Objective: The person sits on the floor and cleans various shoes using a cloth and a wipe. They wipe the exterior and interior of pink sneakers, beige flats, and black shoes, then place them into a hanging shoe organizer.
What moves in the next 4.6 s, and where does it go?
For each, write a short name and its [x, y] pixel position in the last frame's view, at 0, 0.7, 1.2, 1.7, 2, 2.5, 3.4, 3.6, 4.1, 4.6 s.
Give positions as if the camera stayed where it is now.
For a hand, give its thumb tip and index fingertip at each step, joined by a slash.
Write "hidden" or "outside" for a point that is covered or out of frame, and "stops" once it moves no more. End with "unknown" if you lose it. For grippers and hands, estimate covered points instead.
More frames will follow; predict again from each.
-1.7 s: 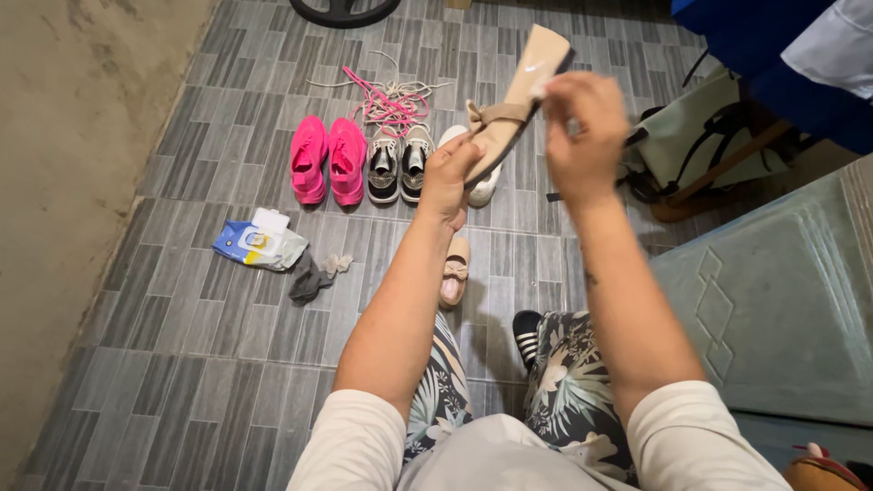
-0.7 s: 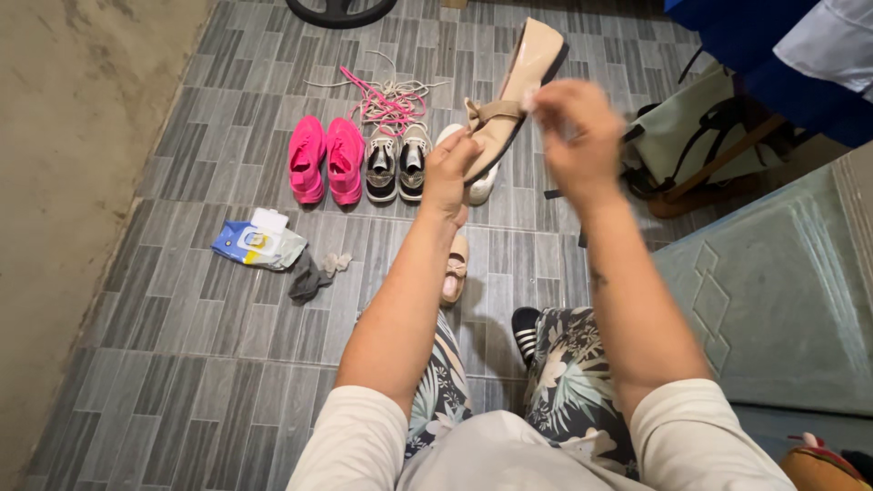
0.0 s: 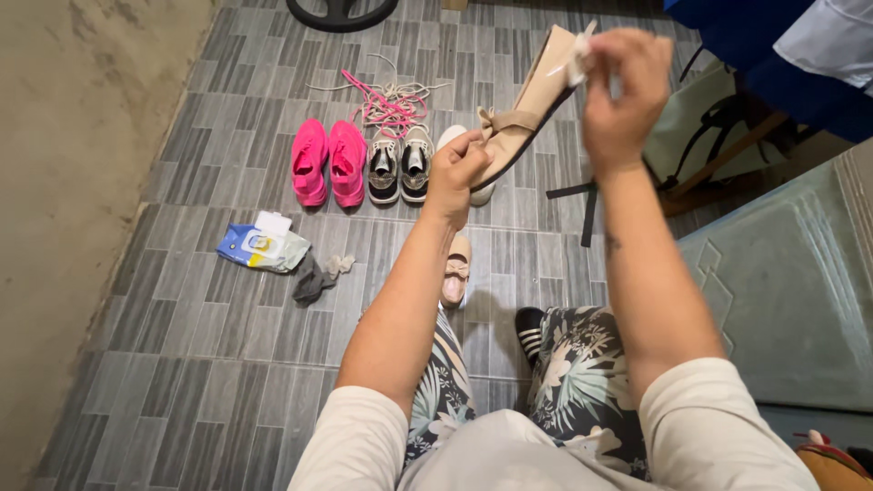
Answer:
beige flat shoe with bow: [527, 109] [537, 124] [532, 162] [536, 91] [535, 100] [521, 123] [520, 110] [515, 92] [518, 96] [483, 107]
white wet wipe: [580, 57] [641, 59] [624, 144] [549, 196] [532, 211] [576, 194] [545, 154] [546, 157] [530, 193] [509, 163]
left hand: [486, 153]/[490, 133] [487, 174]/[488, 121] [481, 174]/[494, 109] [541, 142]/[542, 168] [540, 144]/[537, 168] [528, 142]/[529, 151] [513, 147]/[518, 142] [514, 146]/[516, 144] [509, 147]/[514, 137] [482, 128]/[491, 140]
right hand: [591, 55]/[588, 49] [646, 51]/[646, 43] [574, 145]/[595, 125] [538, 161]/[555, 155] [523, 179]/[533, 175] [559, 209]/[561, 163] [549, 159]/[537, 146] [552, 163]/[538, 146] [526, 195]/[524, 183] [526, 177]/[510, 161]

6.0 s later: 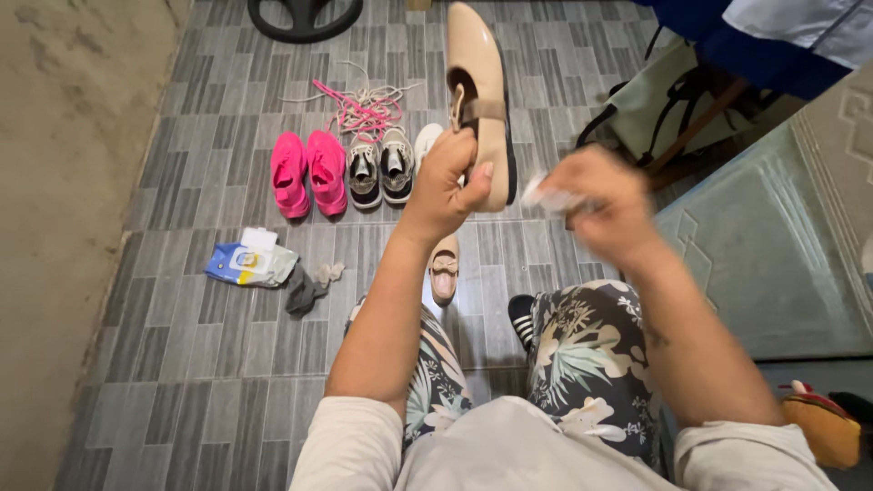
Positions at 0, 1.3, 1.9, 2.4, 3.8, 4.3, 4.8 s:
beige flat shoe with bow: [482, 109] [534, 137] [559, 137] [529, 128] [538, 127] [527, 142] [471, 132]
white wet wipe: [548, 196] [619, 84] [650, 63] [596, 120] [573, 112] [562, 93] [539, 107]
left hand: [493, 169]/[469, 170] [496, 151]/[438, 96] [514, 166]/[511, 130] [480, 138]/[480, 116] [490, 152]/[499, 133] [492, 167]/[505, 156] [412, 137]/[411, 122]
right hand: [557, 200]/[540, 191] [619, 87]/[622, 82] [654, 57]/[661, 55] [610, 121]/[598, 80] [587, 120]/[565, 79] [578, 114]/[560, 82] [548, 127]/[540, 91]

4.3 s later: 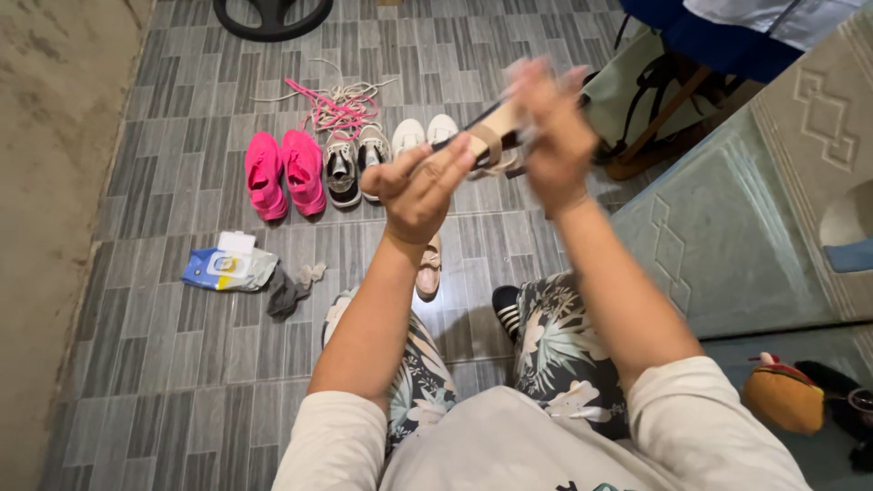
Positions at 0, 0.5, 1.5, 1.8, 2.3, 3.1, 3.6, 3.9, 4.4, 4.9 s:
beige flat shoe with bow: [488, 136] [435, 130] [352, 259] [356, 256] [356, 256] [374, 271] [363, 233] [346, 181] [374, 143] [385, 110]
white wet wipe: [521, 85] [500, 100] [398, 274] [401, 291] [393, 287] stops
dark gray cloth: [285, 292] [285, 292] [285, 292] [285, 292] [355, 287] [403, 264] [364, 234] [357, 172] [382, 120] [372, 141]
left hand: [457, 164]/[468, 153] [378, 138]/[375, 123] [359, 288]/[345, 283] [300, 303]/[267, 298] [340, 286]/[348, 285] [373, 284]/[379, 285] [365, 256]/[367, 254] [353, 205]/[353, 208] [371, 171]/[372, 161] [371, 154]/[379, 144]
right hand: [540, 104]/[518, 74] [513, 119]/[500, 83] [404, 271]/[408, 270] [413, 288]/[417, 280] [346, 285]/[346, 282] [410, 251]/[401, 257] [367, 232]/[368, 220] [350, 171]/[354, 175] [377, 123]/[376, 131] [385, 150]/[371, 116]

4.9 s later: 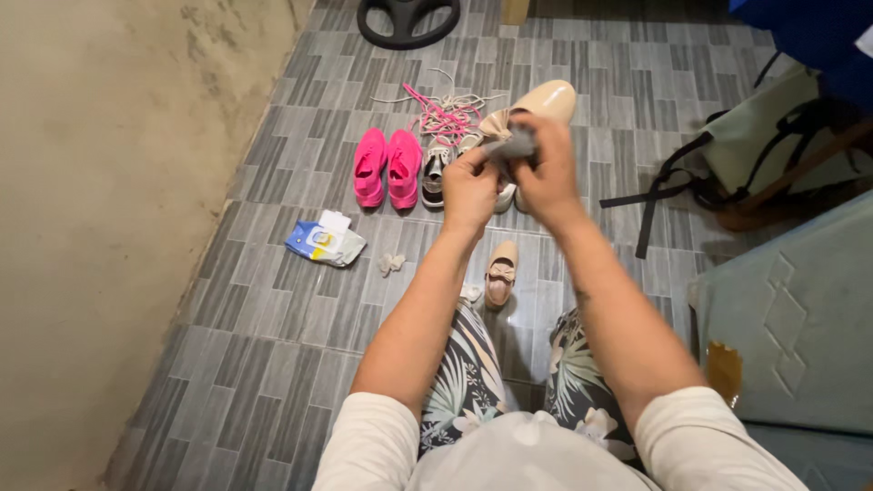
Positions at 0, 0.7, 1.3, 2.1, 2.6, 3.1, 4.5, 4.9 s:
beige flat shoe with bow: [521, 120] [512, 131] [530, 159] [529, 157] [481, 120] [496, 111] [491, 154] [510, 156]
dark gray cloth: [507, 147] [523, 151] [593, 126] [574, 122] [504, 184] [499, 159] [532, 183] [562, 168]
left hand: [499, 159]/[509, 151] [505, 161]/[509, 161] [512, 168]/[514, 166] [495, 162]/[502, 157] [463, 150]/[470, 154] [479, 153]/[489, 155] [485, 169]/[485, 185] [513, 198]/[506, 199]
right hand: [521, 158]/[518, 124] [528, 164]/[534, 123] [587, 127]/[602, 88] [577, 127]/[575, 99] [530, 197]/[523, 155] [521, 171]/[512, 123] [565, 141]/[551, 135] [579, 134]/[571, 142]

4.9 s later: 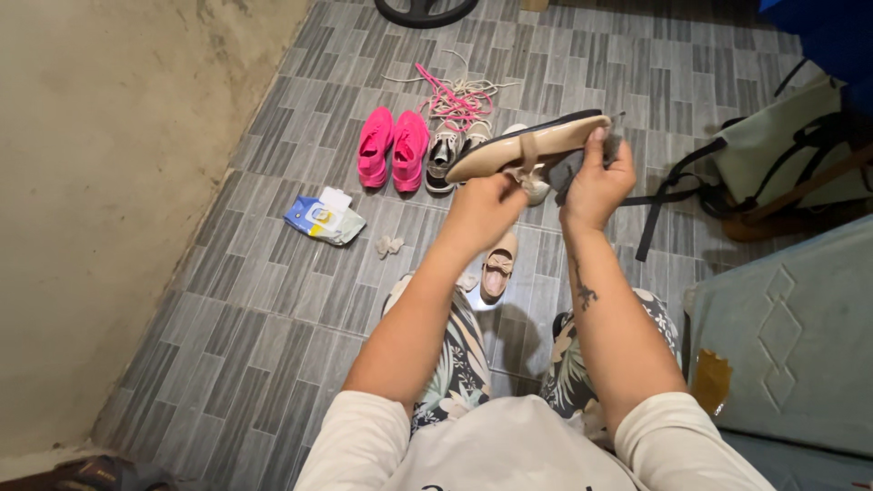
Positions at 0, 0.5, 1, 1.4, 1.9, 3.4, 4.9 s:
beige flat shoe with bow: [525, 147] [561, 152] [551, 150] [530, 148] [528, 135] [418, 125] [395, 215]
dark gray cloth: [578, 164] [630, 141] [630, 75] [532, 156] [536, 151] [457, 174] [488, 230]
left hand: [525, 190]/[518, 191] [526, 202]/[540, 136] [544, 217]/[521, 147] [523, 199]/[521, 149] [485, 152]/[524, 146] [418, 153]/[405, 133] [393, 248]/[380, 258]
right hand: [599, 129]/[589, 137] [616, 120]/[614, 141] [640, 78]/[643, 54] [558, 161]/[525, 136] [545, 152]/[537, 132] [449, 194]/[448, 158] [485, 224]/[483, 222]

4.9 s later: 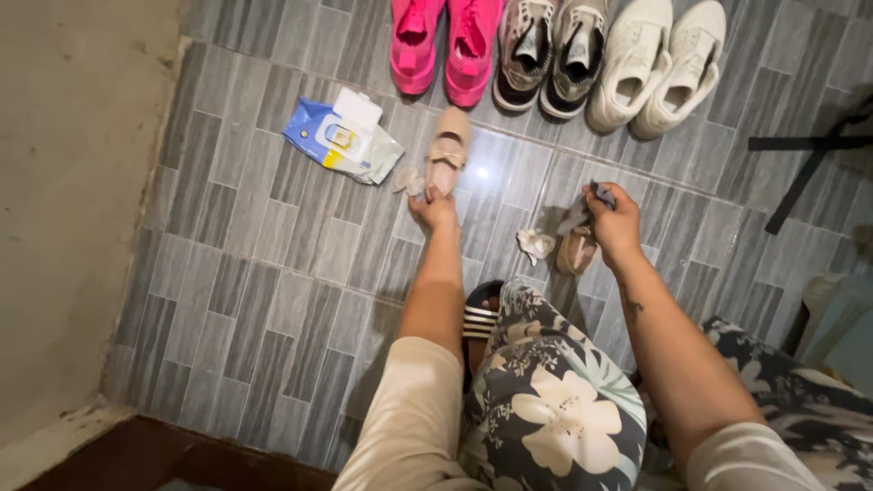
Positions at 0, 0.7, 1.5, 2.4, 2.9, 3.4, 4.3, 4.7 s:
beige flat shoe with bow: [578, 245] [582, 226] [621, 166] outside [845, 336] [791, 254] [709, 138] [655, 111]
dark gray cloth: [592, 205] [632, 257] [757, 157] [836, 402] outside outside outside outside
left hand: [435, 183]/[414, 190] [574, 231]/[573, 218] [610, 213]/[594, 161] [634, 368]/[722, 393] [625, 391]/[729, 415] [579, 323]/[647, 315] [623, 251]/[588, 150] [609, 223]/[556, 129]
right hand: [588, 194]/[585, 190] [661, 248]/[651, 247] [769, 166]/[806, 139] outside outside outside unknown

